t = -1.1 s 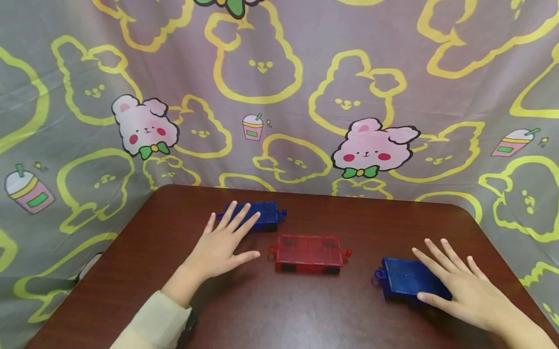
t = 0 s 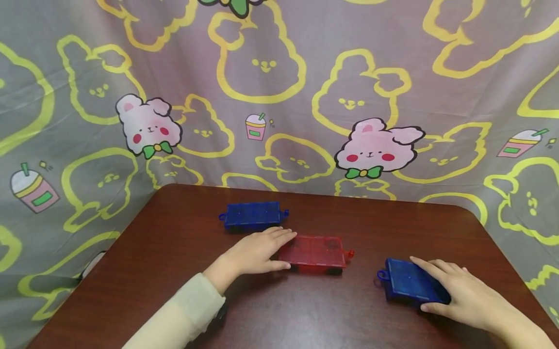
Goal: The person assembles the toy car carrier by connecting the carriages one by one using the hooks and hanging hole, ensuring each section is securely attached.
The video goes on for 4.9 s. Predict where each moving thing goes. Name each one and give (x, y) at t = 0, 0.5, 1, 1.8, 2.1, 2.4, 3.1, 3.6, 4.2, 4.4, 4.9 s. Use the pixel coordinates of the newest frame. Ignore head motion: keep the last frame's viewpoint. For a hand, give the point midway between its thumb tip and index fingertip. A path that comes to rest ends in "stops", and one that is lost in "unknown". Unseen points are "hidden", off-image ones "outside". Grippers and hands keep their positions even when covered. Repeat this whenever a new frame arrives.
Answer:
blue translucent toy carriage: (425, 283) (423, 282) (416, 279) (397, 261) (392, 258) (389, 258) (389, 259) (395, 260) stops
right hand: (412, 285) (411, 285) (404, 279) (388, 262) (384, 258) (382, 259) (381, 259) (364, 251) (327, 249) (319, 250) (310, 253)

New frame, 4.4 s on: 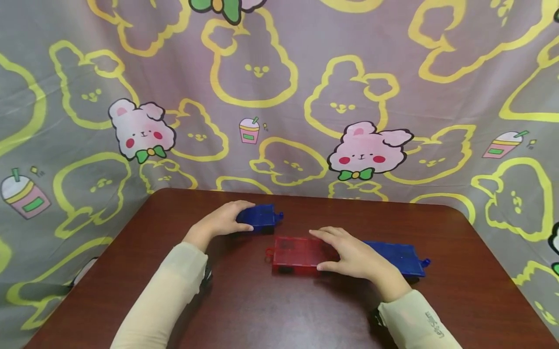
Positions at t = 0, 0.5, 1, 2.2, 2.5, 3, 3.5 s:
blue translucent toy carriage: (248, 217) (247, 217) (247, 218) (235, 241) (234, 245) stops
left hand: (253, 217) (251, 218) (251, 220) (237, 244) (236, 248) (237, 250) (237, 252)

